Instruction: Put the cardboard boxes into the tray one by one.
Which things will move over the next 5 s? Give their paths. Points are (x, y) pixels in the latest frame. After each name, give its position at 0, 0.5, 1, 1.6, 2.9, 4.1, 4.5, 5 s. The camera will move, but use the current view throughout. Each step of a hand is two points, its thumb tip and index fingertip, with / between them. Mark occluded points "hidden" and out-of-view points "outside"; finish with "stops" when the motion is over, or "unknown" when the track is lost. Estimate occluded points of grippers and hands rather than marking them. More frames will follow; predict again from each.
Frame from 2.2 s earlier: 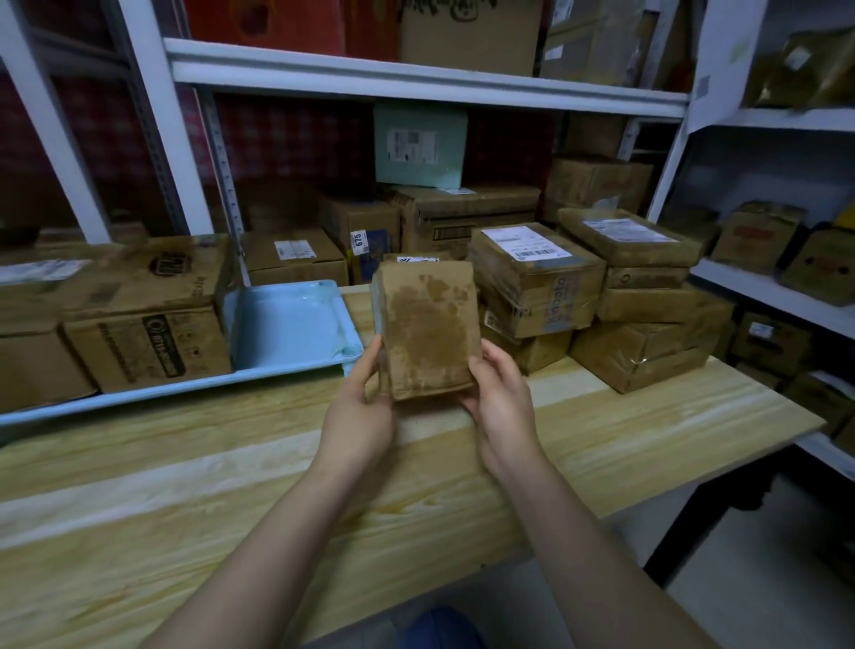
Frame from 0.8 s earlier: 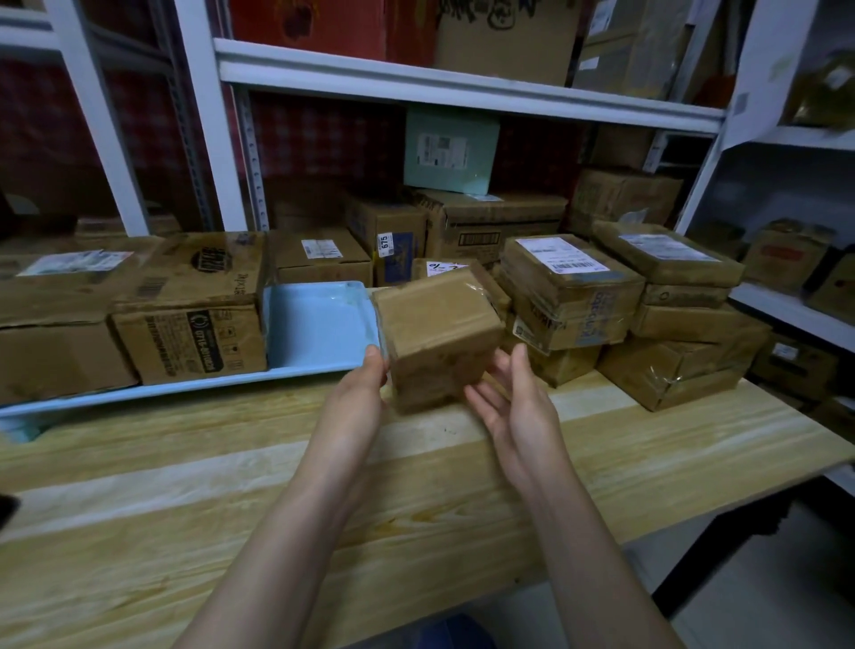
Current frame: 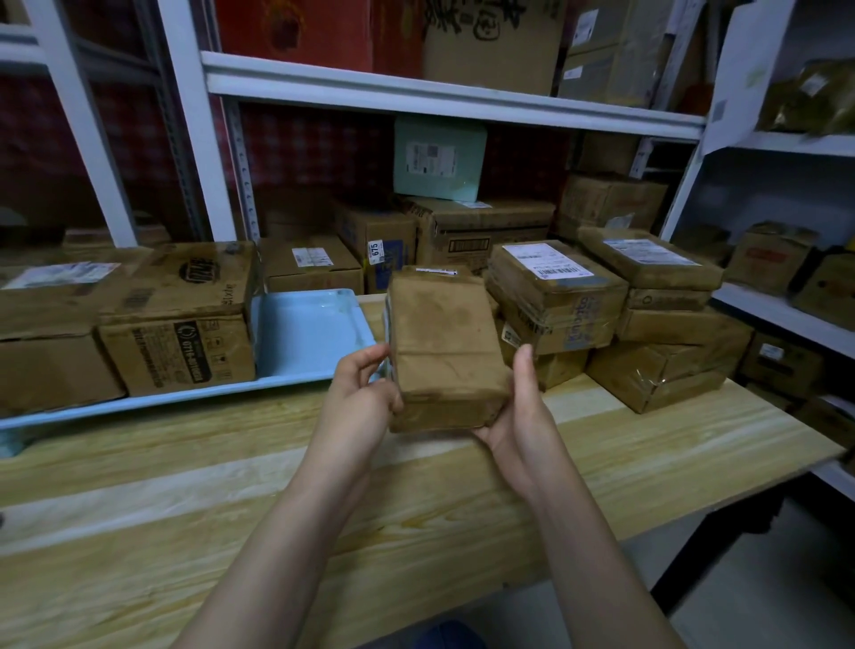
plain stained cardboard box: (446, 351) (426, 347) (433, 358) (429, 365) (420, 353) (216, 263) (15, 255) (20, 273)
left hand: (391, 403)/(391, 347) (347, 332)/(367, 326) (370, 386)/(381, 336) (369, 368)/(382, 333) (349, 354)/(359, 338) (105, 297)/(74, 263) outside outside
right hand: (516, 345)/(468, 350) (468, 397)/(474, 334) (497, 361)/(480, 345) (478, 367)/(453, 362) (483, 370)/(496, 341) (228, 250)/(246, 248) (9, 256)/(35, 215) (106, 251)/(106, 226)

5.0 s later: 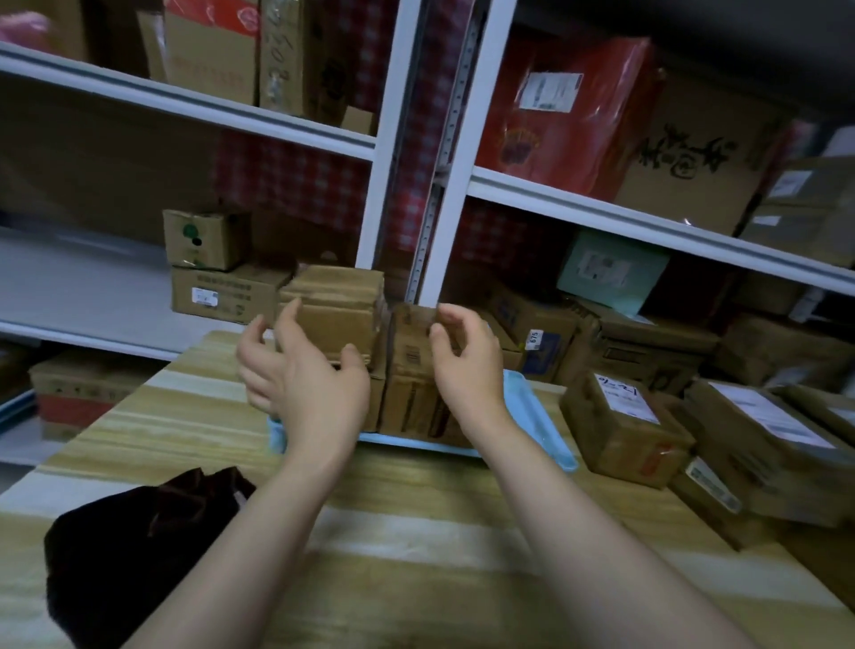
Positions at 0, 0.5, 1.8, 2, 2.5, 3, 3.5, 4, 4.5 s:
cardboard box with red print and handwritten label: (625, 427) (625, 427) (641, 428) (647, 426) (653, 449) (648, 446) (651, 448) (662, 445) (644, 438)
left hand: (350, 348)/(295, 301) (619, 480)/(602, 436) (596, 458)/(580, 422) (582, 471)/(578, 448) (585, 429)/(582, 422) (594, 419)/(592, 418) (609, 415)/(623, 431) (621, 417)/(639, 429) (614, 436)/(606, 422)
right hand: (435, 324)/(436, 304) (642, 445)/(672, 446) (705, 447)/(680, 451) (719, 466)/(693, 460) (745, 501)/(721, 472) (763, 506)/(710, 479) (733, 523)/(711, 480) (736, 529)/(700, 488) (719, 513)/(701, 486)

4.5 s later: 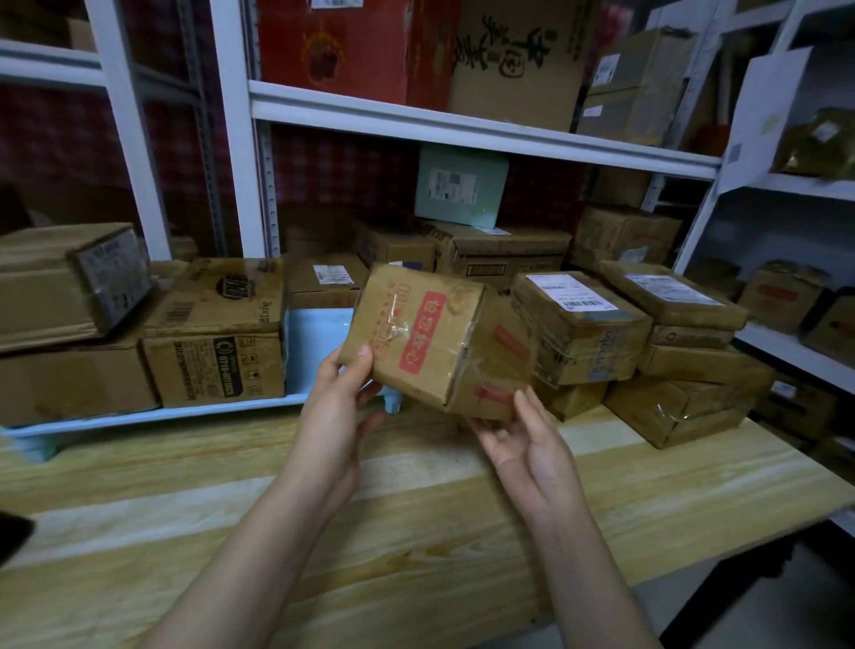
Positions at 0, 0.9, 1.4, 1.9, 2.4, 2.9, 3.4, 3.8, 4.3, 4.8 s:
cardboard box with red print and handwritten label: (441, 341) (451, 360) (455, 350) (414, 355) (429, 349) (434, 337) (452, 314) (464, 331) (440, 353) (424, 326)
left hand: (371, 346)/(376, 334) (350, 358)/(369, 363) (373, 371)/(365, 353) (413, 412)/(405, 364) (407, 342)/(367, 294) (384, 357)/(360, 321) (389, 378)/(388, 310) (387, 336)/(398, 337) (391, 365)/(388, 346) (367, 354)/(383, 347)
right hand: (506, 393)/(506, 372) (494, 400)/(498, 373) (497, 382)/(501, 360) (473, 378)/(473, 364) (475, 347)/(469, 361) (480, 376)/(470, 363) (484, 368)/(489, 352) (521, 351)/(488, 349) (507, 363)/(460, 363) (477, 361)/(416, 368)

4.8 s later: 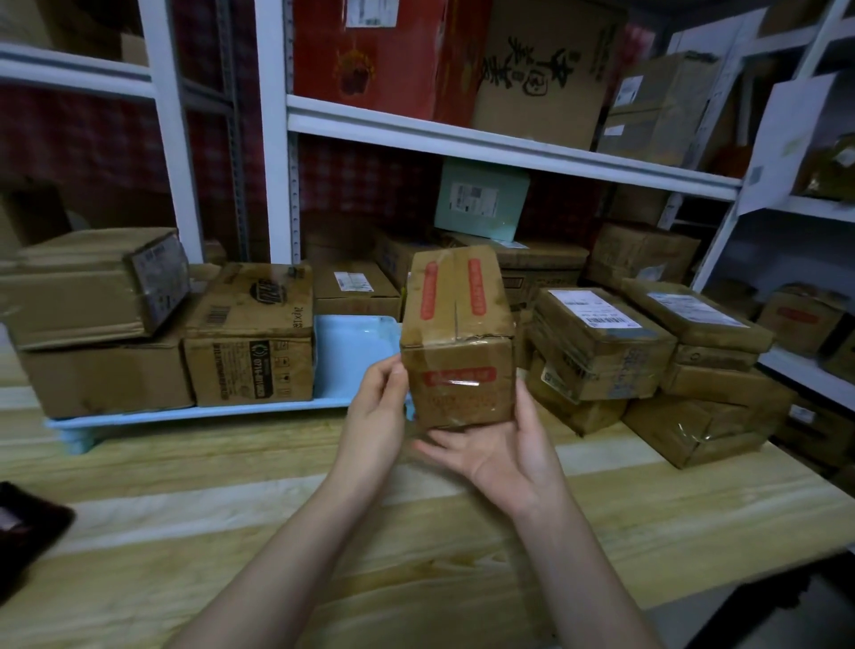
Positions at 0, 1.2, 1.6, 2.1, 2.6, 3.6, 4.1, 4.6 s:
cardboard box with red print and handwritten label: (457, 337) (346, 329) (363, 331) stops
Kinbata cardboard box: (600, 343) (600, 343) (600, 343) (600, 341) (593, 328) (473, 364) (473, 360) (478, 382)
left hand: (399, 362)/(413, 356) (294, 402)/(307, 407) (337, 417)/(325, 414) (511, 478)/(471, 447) (510, 483)/(474, 446) (373, 331)/(396, 340) (403, 368)/(396, 342) (403, 348)/(404, 353)
right hand: (504, 373)/(443, 377) (394, 327)/(402, 341) (450, 345)/(463, 349) (627, 329)/(633, 385) (630, 343)/(610, 366) (517, 424)/(509, 395) (545, 391)/(527, 384) (534, 391)/(520, 385)

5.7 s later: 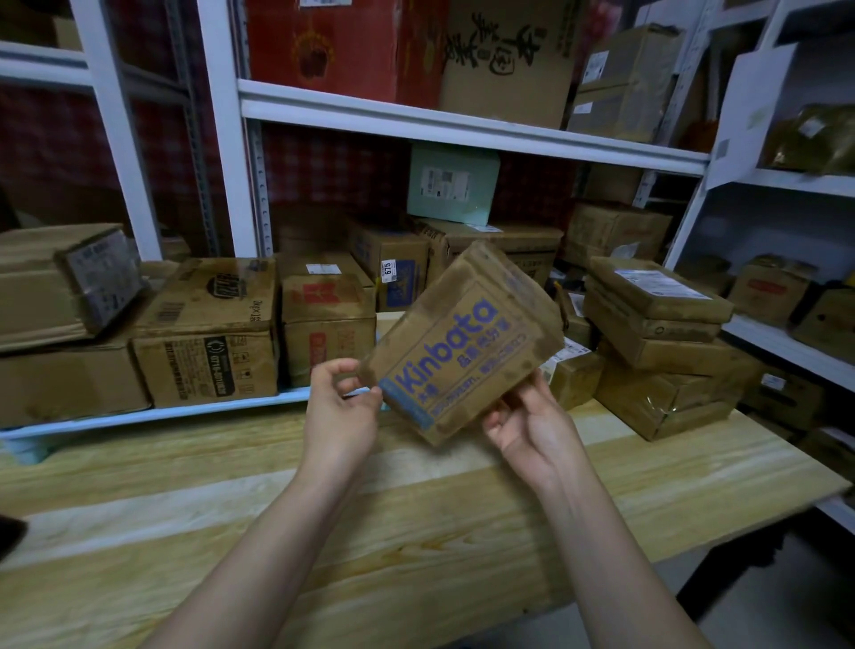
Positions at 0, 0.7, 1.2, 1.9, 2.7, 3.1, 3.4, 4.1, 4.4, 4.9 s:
Kinbata cardboard box: (464, 343) (450, 369) (427, 372) (346, 270) (325, 267) stops
flat cardboard box with shipping label: (660, 289) (660, 289) (660, 289) (660, 289) (660, 289) (660, 289) (660, 289) (547, 291) (491, 323) (456, 369)
left hand: (375, 384)/(357, 361) (353, 359)/(352, 344) (346, 358)/(333, 334) (278, 396)/(268, 412) (292, 404)/(290, 407) (495, 423)/(458, 401) (545, 474)/(497, 439) (506, 406)/(481, 385) (409, 324)/(383, 303) (369, 307)/(399, 300)
right hand: (502, 374)/(510, 353) (556, 360)/(489, 365) (510, 370)/(477, 373) (378, 245)/(400, 270) (359, 297)/(398, 285) (578, 315)/(596, 306) (646, 306)/(707, 281) (585, 336)/(605, 318) (545, 374)/(541, 370) (508, 389)/(484, 385)

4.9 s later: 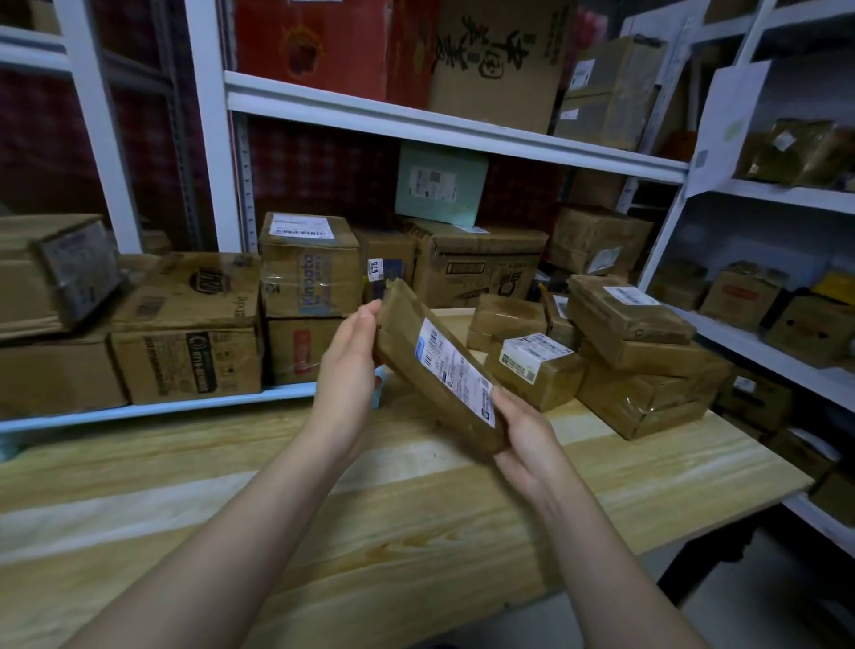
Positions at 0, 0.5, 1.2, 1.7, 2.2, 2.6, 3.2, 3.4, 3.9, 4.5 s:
flat cardboard box with shipping label: (442, 368) (430, 361) (452, 357) (453, 377) (465, 387) (466, 381) (462, 391) (426, 390) (261, 325) (193, 288)
left hand: (357, 305)/(387, 298) (338, 316)/(359, 326) (360, 343)/(361, 336) (365, 358)/(363, 352) (379, 371)/(365, 359) (391, 422)/(377, 366) (355, 376)/(361, 369) (318, 375)/(322, 366) (157, 388)/(147, 379) (166, 394)/(148, 415)
right hand: (493, 388)/(469, 384) (493, 395)/(486, 381) (534, 380)/(523, 382) (539, 373)/(514, 380) (519, 380)/(510, 374) (550, 370)/(530, 374) (541, 392)/(526, 382) (510, 382)/(479, 379) (349, 372)/(342, 369) (220, 315)/(253, 295)

